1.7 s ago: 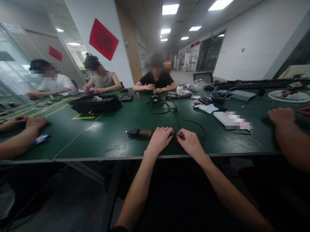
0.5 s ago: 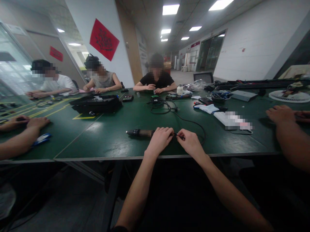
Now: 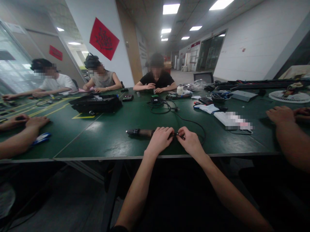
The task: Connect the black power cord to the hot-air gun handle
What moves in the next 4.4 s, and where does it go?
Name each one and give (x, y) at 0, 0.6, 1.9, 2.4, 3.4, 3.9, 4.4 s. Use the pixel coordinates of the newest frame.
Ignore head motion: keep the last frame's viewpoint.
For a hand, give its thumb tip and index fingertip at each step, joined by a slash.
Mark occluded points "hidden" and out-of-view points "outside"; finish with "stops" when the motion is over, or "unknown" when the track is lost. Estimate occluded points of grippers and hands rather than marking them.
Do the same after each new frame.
black and brown hot-air gun handle: (150, 133) (150, 133) (150, 133) (150, 133) (150, 133) (149, 130) (148, 123)
black power cord: (194, 122) (194, 122) (194, 123) (194, 122) (195, 122) (195, 114) (192, 104)
left hand: (173, 137)/(173, 134) (172, 136)/(173, 134) (172, 136)/(173, 134) (172, 137)/(173, 135) (174, 136)/(174, 135) (171, 134)/(171, 131) (168, 126)/(168, 123)
right hand: (178, 136)/(178, 133) (179, 136)/(179, 135) (178, 135)/(178, 137) (178, 135)/(178, 136) (178, 135)/(178, 137) (176, 132)/(177, 132) (174, 124)/(172, 123)

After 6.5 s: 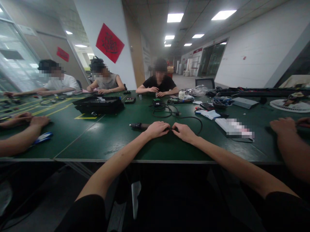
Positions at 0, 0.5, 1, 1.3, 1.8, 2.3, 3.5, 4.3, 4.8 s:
right hand: (174, 130)/(173, 129) (173, 130)/(173, 129) (174, 130)/(173, 129) (174, 127)/(174, 121) (184, 122)/(187, 116) (181, 124)/(182, 120) (172, 130)/(173, 128) stops

